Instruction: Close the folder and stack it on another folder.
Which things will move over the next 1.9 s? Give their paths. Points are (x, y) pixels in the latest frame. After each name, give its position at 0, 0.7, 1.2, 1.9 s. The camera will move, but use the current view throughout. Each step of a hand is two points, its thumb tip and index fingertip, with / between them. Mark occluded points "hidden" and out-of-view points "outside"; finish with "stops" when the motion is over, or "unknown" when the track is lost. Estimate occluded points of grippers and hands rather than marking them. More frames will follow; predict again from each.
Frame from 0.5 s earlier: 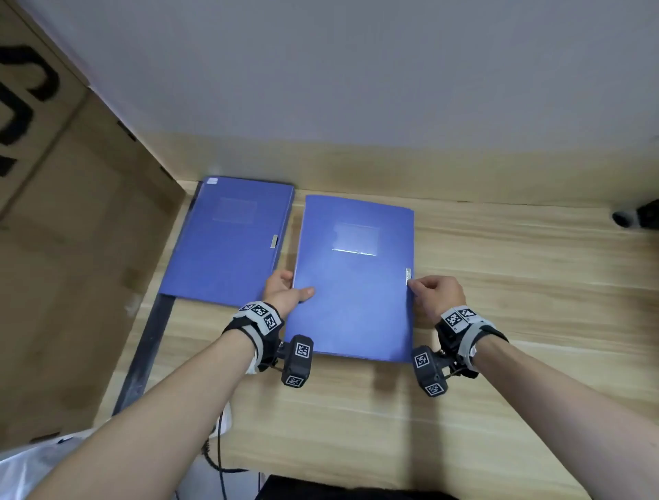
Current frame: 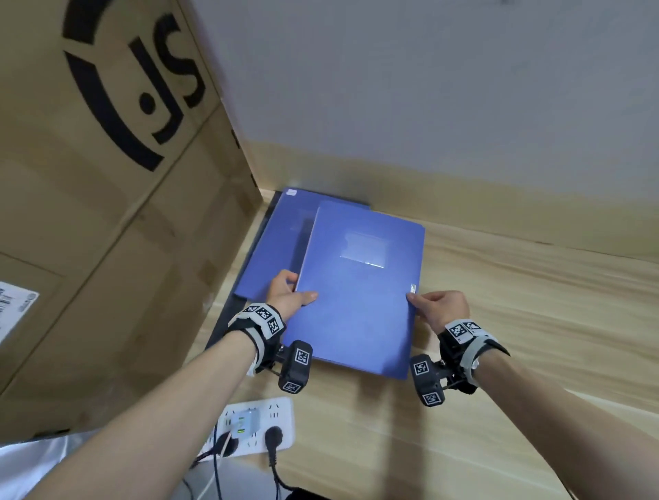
blue plastic folder: (359, 286) (305, 246) (309, 252) (310, 252)
left hand: (315, 296)/(301, 284) (266, 239)/(256, 237) (275, 246)/(268, 250) (278, 247)/(263, 243)
right hand: (406, 295)/(413, 308) (346, 254)/(349, 261) (351, 259)/(357, 266) (354, 260)/(360, 265)

